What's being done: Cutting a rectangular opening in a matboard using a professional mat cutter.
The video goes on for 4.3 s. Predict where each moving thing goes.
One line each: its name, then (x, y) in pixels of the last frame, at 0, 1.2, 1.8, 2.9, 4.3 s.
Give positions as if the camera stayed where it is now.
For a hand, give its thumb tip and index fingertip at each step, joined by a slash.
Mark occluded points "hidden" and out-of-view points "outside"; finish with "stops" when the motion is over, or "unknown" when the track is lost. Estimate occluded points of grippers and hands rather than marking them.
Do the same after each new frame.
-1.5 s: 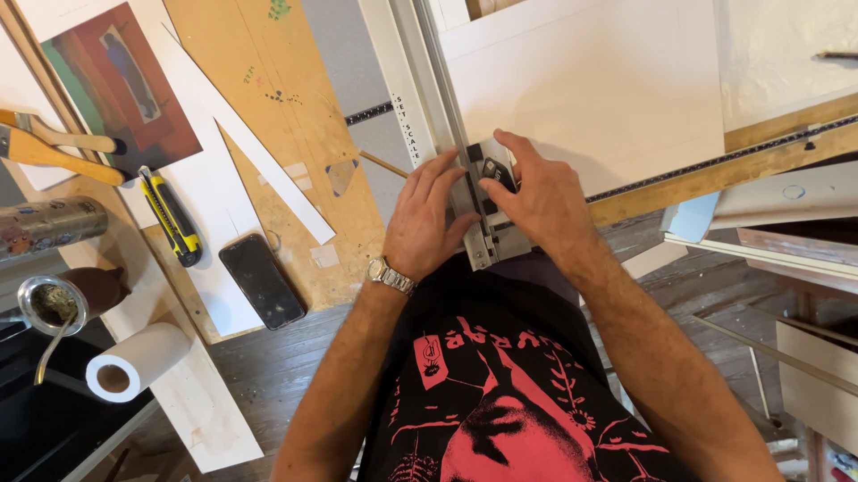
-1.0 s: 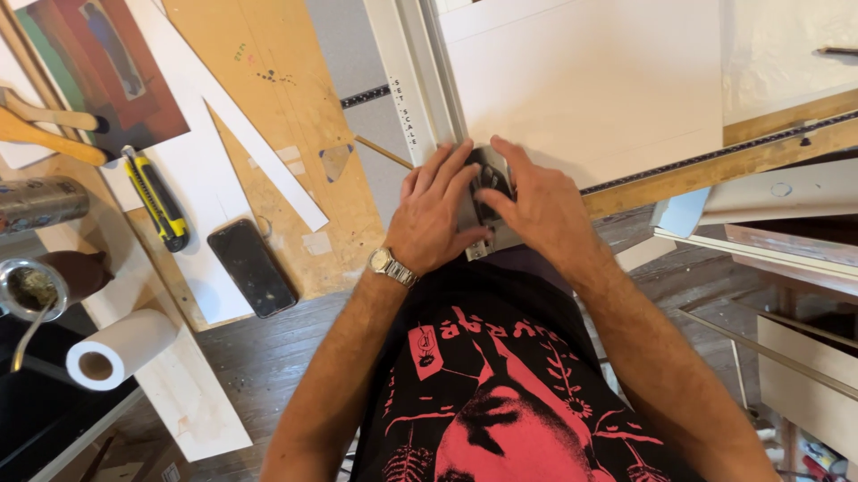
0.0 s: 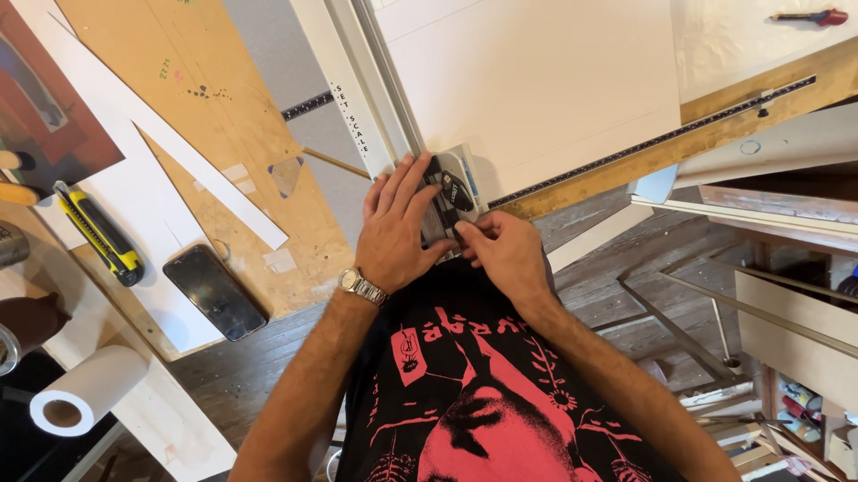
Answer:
long hinged aluminium guide rail: (389, 114) (389, 114) (389, 114) (389, 114) (376, 86)
left hand: (461, 243)/(439, 187) (460, 243)/(440, 187) (462, 243)/(440, 187) (460, 243)/(441, 178) outside
right hand: (454, 226)/(465, 236) (457, 237)/(480, 242) (458, 239)/(480, 244) (460, 235)/(478, 237) (464, 238)/(476, 214)

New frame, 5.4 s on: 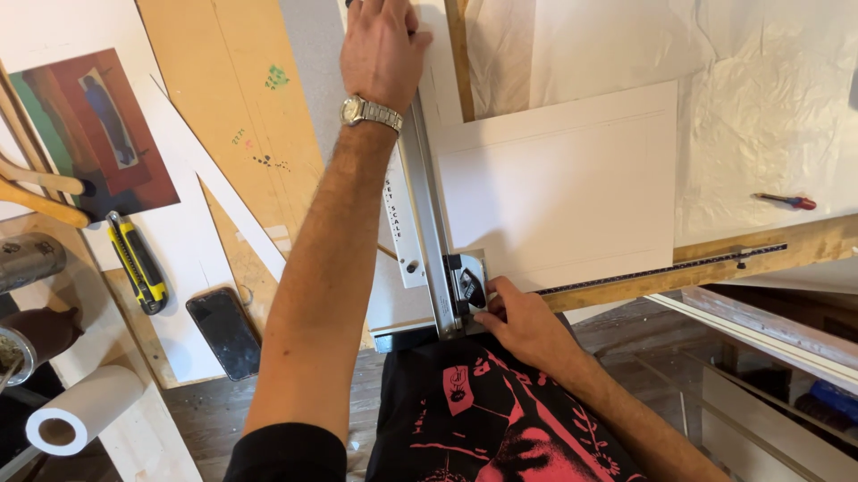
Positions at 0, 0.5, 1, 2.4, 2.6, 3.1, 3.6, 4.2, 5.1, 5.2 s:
white and black mat cutter head: (468, 284) (463, 254) (447, 157) (450, 159) (450, 159) (450, 159) (450, 159) (450, 159) (468, 276) (467, 284)
left hand: (422, 35)/(407, 31) (444, 240)/(447, 217) (419, 142)/(414, 101) (414, 140)/(413, 95) (415, 141)/(412, 96) (416, 143)/(413, 97) (414, 144)/(412, 96) (416, 142)/(413, 96) (414, 161)/(418, 131) (411, 180)/(416, 153)
right hand: (476, 314)/(486, 297) (475, 288)/(481, 266) (451, 132)/(451, 115) (438, 111)/(436, 105) (438, 112)/(430, 95) (433, 112)/(425, 89) (441, 108)/(430, 93) (447, 112)/(428, 93) (470, 269)/(471, 245) (472, 277)/(473, 252)

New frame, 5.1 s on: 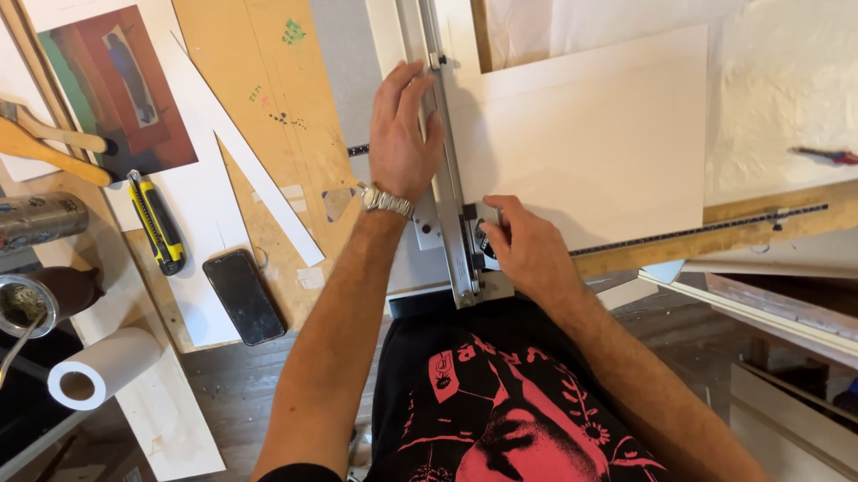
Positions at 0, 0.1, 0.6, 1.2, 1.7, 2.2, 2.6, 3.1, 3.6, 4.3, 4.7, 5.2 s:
white and black mat cutter head: (483, 237) (482, 245) (483, 249) (484, 246) (484, 246) (481, 251) (480, 249) (479, 250) (474, 247) (446, 114) (444, 119) (470, 147)
left hand: (428, 115)/(432, 80) (425, 134)/(429, 102) (433, 182)/(427, 138) (436, 197)/(422, 146) (441, 200)/(429, 147) (439, 206)/(429, 146) (441, 217)/(431, 146) (442, 214)/(433, 147) (444, 220)/(431, 148) (422, 190)/(432, 146) (425, 198)/(437, 152) (428, 194)/(433, 155)
right hand: (485, 226)/(486, 203) (487, 235)/(488, 211) (495, 260)/(491, 210) (692, 138)/(707, 126) (646, 162)/(656, 142) (490, 261)/(490, 213) (493, 263)/(493, 213) (490, 264)/(495, 215) (484, 262)/(502, 231) (459, 134)/(481, 106) (459, 117)/(478, 92) (454, 113)/(479, 84)

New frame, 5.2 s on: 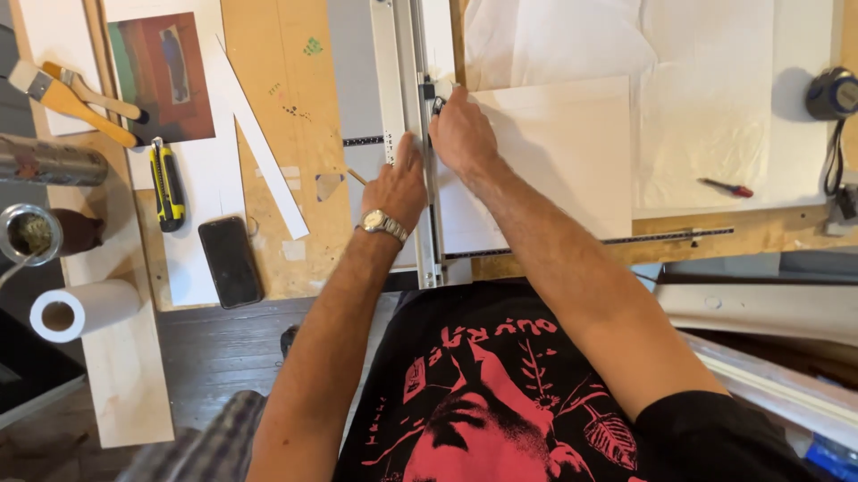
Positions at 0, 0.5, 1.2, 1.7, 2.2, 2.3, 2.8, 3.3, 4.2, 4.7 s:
white and black mat cutter head: (437, 106) (719, 108) (709, 106) stops
white matboard: (534, 165) (534, 165) (534, 165) (528, 168) (558, 156) (558, 148) (581, 205) (649, 74) (532, 156) (540, 159)
long hinged aluminium guide rail: (418, 141) (415, 134) (320, 143) (297, 141) (301, 124) stops
left hand: (407, 177)/(415, 148) (421, 203)/(397, 187) (343, 207)/(309, 204) (324, 210)/(294, 203) (335, 175)/(310, 155) (407, 139)/(413, 119) (584, 146)/(593, 140) (463, 7)/(462, 11) (332, 210)/(283, 189) (353, 224)/(342, 204)
right hand: (435, 115)/(457, 97) (694, 118)/(715, 106) (626, 151)/(651, 137) (632, 138)/(644, 136) (687, 116)/(677, 101) (707, 100)/(682, 91) (691, 112)/(689, 158) (847, 141)/(784, 66) (626, 153)/(622, 140) (616, 171)/(621, 144)

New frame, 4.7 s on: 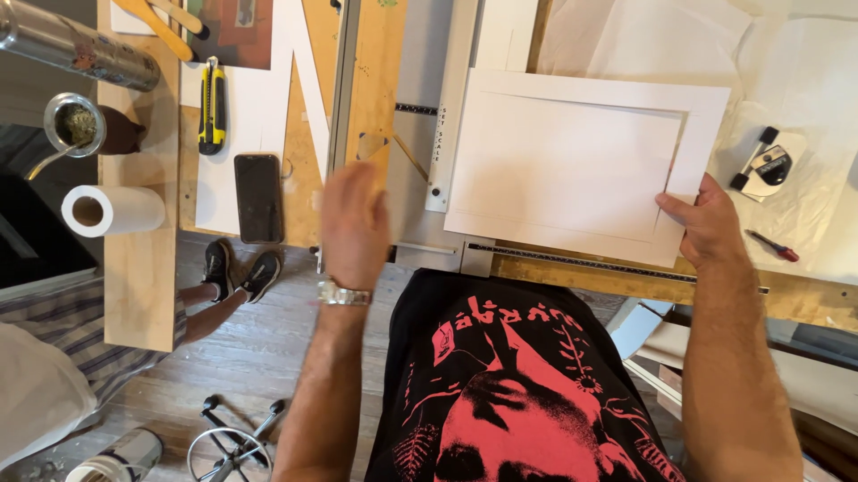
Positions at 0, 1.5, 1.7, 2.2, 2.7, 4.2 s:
white matboard: (583, 167) (579, 174) (577, 171) (570, 170) (565, 172) (576, 167)
long hinged aluminium guide rail: (339, 120) (339, 120) (339, 120) (339, 120) (349, 124) (464, 147)
left hand: (382, 189)/(376, 166) (451, 243)/(456, 206) (451, 242)/(455, 204) (443, 226)/(446, 182) (361, 163)/(334, 133) (453, 182)/(440, 188)
right hand: (658, 198)/(670, 172) (658, 204)/(669, 183) (678, 192)/(694, 169) (674, 197)/(692, 167) (674, 196)/(694, 171) (782, 170)/(822, 152)

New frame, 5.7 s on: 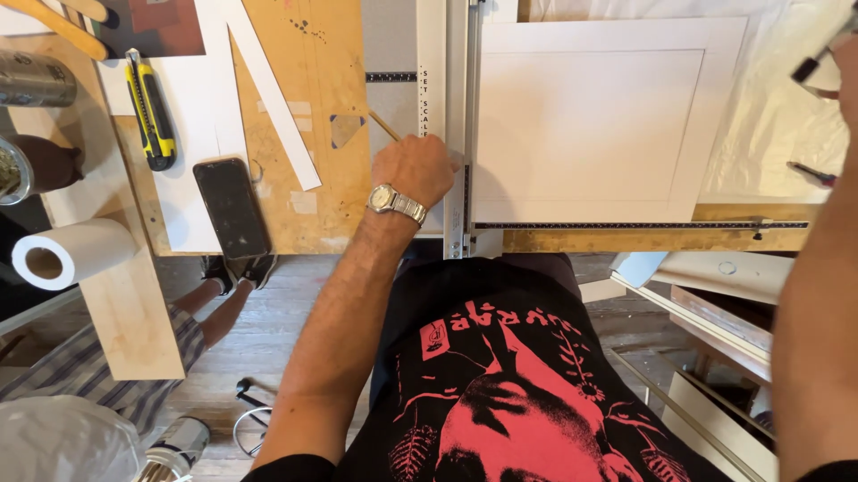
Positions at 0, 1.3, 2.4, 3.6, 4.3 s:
white and black mat cutter head: hidden (485, 188) (484, 196) (497, 53) (492, 43)
left hand: (443, 163)/(434, 166) (453, 159)/(433, 165) (454, 160)/(440, 168) (459, 161)/(442, 174) (458, 154)/(432, 173)

